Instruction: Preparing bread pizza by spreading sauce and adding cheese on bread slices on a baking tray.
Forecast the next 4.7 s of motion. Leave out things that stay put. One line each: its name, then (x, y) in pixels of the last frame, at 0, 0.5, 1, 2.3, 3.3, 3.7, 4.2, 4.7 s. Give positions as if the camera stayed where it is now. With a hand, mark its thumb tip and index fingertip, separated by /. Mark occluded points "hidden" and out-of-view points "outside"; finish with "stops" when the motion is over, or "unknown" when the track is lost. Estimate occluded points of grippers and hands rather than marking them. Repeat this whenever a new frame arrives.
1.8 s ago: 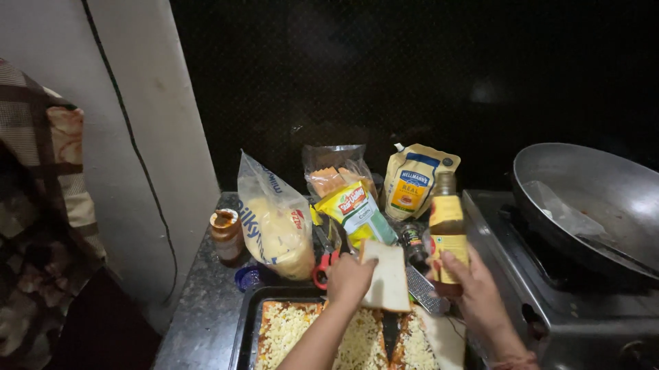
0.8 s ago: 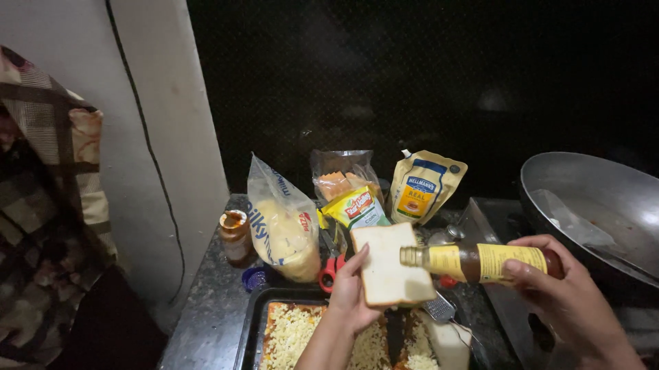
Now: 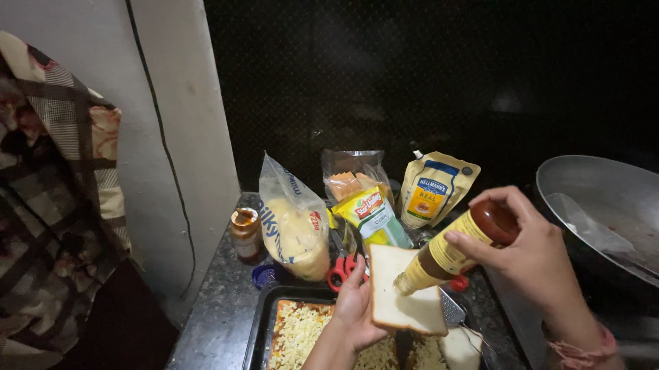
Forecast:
ketchup bottle with yellow label: (455, 249) (447, 235) (439, 244) (438, 214) (432, 229) (430, 231) (427, 248) (424, 243)
left hand: (360, 255)/(410, 261) (359, 256)/(409, 263) (362, 254)/(413, 260) (357, 258)/(409, 262) (352, 255)/(399, 251) (351, 256)/(400, 255) stops
right hand: (453, 235)/(476, 209) (436, 211)/(479, 179) (425, 219)/(459, 189) (428, 190)/(458, 169) (417, 212)/(446, 185) (415, 215)/(443, 188) (413, 223)/(437, 196) (415, 224)/(437, 201)

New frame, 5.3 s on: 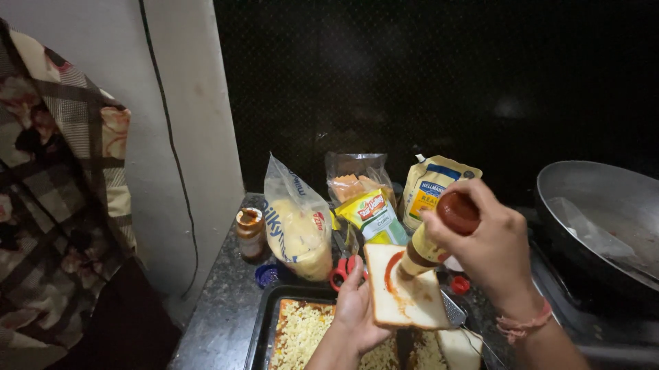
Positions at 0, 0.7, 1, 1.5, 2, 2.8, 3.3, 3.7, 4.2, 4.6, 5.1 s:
square white bread slice: (405, 287) (415, 295) (412, 290) (408, 287) (405, 285) (405, 286) (405, 289) (408, 290) (410, 293) (419, 308) (420, 309)
ketchup bottle with yellow label: (435, 237) (429, 238) (437, 247) (447, 254) (451, 248) (469, 251) (463, 260) (470, 252) (464, 253) (454, 245) (454, 242)
left hand: (356, 257)/(408, 259) (373, 256)/(425, 262) (368, 256)/(418, 259) (363, 257)/(412, 258) (361, 254)/(411, 256) (359, 255)/(409, 257) (359, 257)/(408, 259) (362, 259)/(411, 262) (366, 259)/(416, 264) (382, 266)/(429, 272) (377, 263)/(431, 275)
right hand: (422, 217)/(445, 200) (423, 215)/(447, 196) (431, 219)/(454, 201) (443, 230)/(464, 212) (460, 218)/(478, 207) (485, 232)/(502, 217) (474, 236)/(491, 220) (480, 229)/(497, 218) (478, 232)/(495, 219) (460, 224)/(480, 211) (456, 222)/(480, 207)

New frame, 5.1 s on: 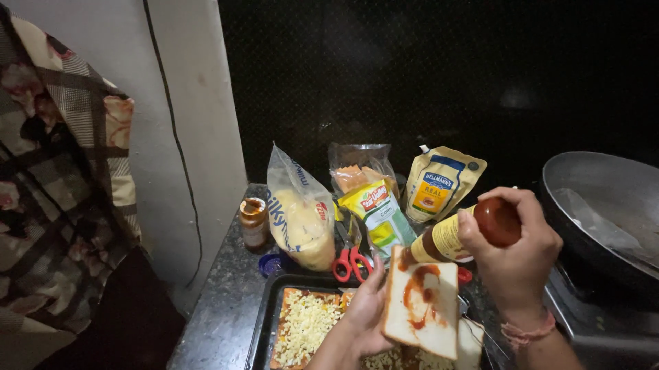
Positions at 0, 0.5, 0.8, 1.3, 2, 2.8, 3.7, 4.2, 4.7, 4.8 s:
square white bread slice: (421, 302) (410, 288) (404, 278) (408, 277) (408, 279) (414, 289) (425, 299) (416, 297) (417, 306) (413, 303)
ketchup bottle with yellow label: (457, 235) (476, 240) (469, 259) (440, 268) (463, 268) (476, 257) (444, 266) (475, 250) (482, 237) (486, 245)
left hand: (378, 256)/(433, 269) (359, 251)/(414, 256) (351, 249)/(403, 248) (353, 251)/(409, 245) (350, 254)/(408, 248) (353, 256)/(412, 259) (352, 256)/(426, 262) (346, 255)/(419, 261) stops
right hand: (459, 214)/(484, 200) (475, 217)/(500, 204) (465, 233)/(485, 215) (442, 245)/(460, 225) (464, 238)/(481, 220) (479, 227)/(500, 213) (445, 244)/(465, 226) (476, 227)/(497, 213) (489, 211)/(511, 201) (494, 214)/(516, 205)

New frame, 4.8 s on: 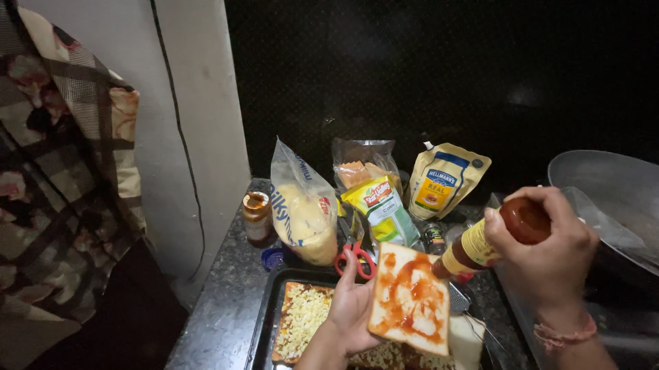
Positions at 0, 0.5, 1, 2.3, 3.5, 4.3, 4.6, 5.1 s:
square white bread slice: (411, 298) (421, 303) (409, 297) (422, 306) (389, 280) (356, 257) (348, 263) (319, 268)
ketchup bottle with yellow label: (485, 242) (466, 240) (491, 248) (456, 248) (465, 266) (451, 261) (434, 274) (403, 269)
left hand: (345, 251)/(415, 261) (357, 249)/(428, 267) (343, 249)/(414, 262) (358, 254)/(430, 271) (319, 255)/(387, 254) (282, 234)/(352, 232) (274, 239)/(342, 237) (243, 240)/(317, 234)
right hand: (493, 211)/(515, 202) (475, 211)/(496, 200) (504, 219)/(525, 213) (465, 221)/(485, 211) (510, 269)/(480, 270) (475, 300)/(442, 265) (446, 310)/(416, 274) (382, 297)/(384, 266)

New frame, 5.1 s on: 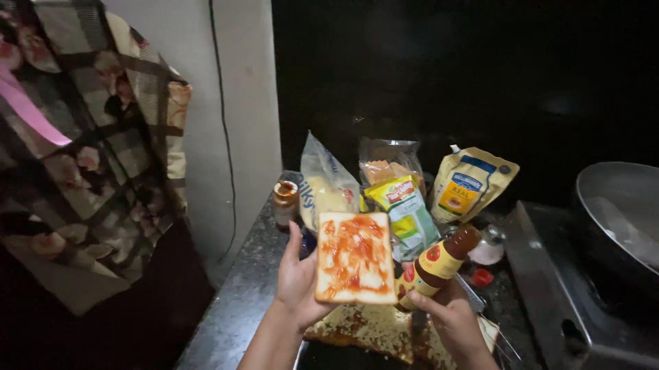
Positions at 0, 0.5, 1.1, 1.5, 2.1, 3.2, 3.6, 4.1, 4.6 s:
square white bread slice: (354, 258) (294, 224) (233, 222) (249, 224) (329, 239) (349, 278) (354, 277) (372, 284) (372, 283)
ketchup bottle with yellow label: (437, 267) (359, 263) hidden hidden hidden (269, 263) stops
green-handled knife: (418, 288) (418, 288) (418, 288) (418, 288) (415, 293) (426, 288) (422, 253) (415, 268) (411, 267)
left hand: (284, 225)/(353, 226) (214, 196)/(300, 199) (140, 198)/(232, 194) (158, 196)/(249, 196) (253, 205)/(331, 208) (304, 244)/(354, 253) (311, 245)/(356, 252) (319, 245)/(374, 253) (313, 244)/(373, 252)
right hand: (413, 294)/(416, 265) (343, 283)/(352, 258) (246, 273)/(249, 248) (240, 269)/(246, 242) (428, 297)/(427, 284) (438, 300)/(435, 285) (444, 273)/(437, 247) (437, 291)/(418, 258) (435, 290)/(416, 260)

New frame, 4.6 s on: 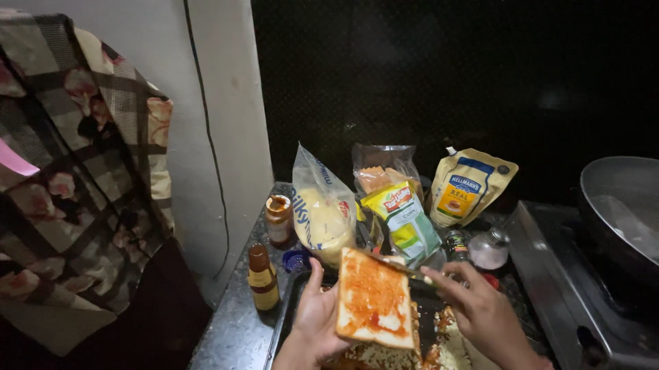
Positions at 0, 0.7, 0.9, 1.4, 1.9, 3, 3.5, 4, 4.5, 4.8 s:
square white bread slice: (375, 298) (358, 281) (360, 280) (381, 295) (379, 292) (375, 277) (381, 278) (388, 290) (387, 284) (385, 285)
green-handled knife: (414, 274) (413, 300) (429, 322) (454, 289) (413, 306) (433, 306) (418, 340) (487, 341) (421, 344) (405, 340)
left hand: (310, 260)/(374, 265) (290, 266)/(355, 256) (291, 263)/(358, 253) (310, 259)/(381, 262) (307, 259)/(380, 261) (303, 271)/(368, 251) (309, 266)/(376, 253) (320, 262)/(387, 260) (326, 269)/(379, 255) (324, 271)/(374, 254)
right hand: (441, 302)/(419, 270) (454, 337)/(430, 305) (456, 338)/(436, 312) (472, 321)/(452, 287) (450, 332)/(431, 301) (460, 358)/(444, 322) (469, 363)/(452, 333) (506, 363)/(494, 330) outside/(442, 344) (443, 365)/(434, 343)

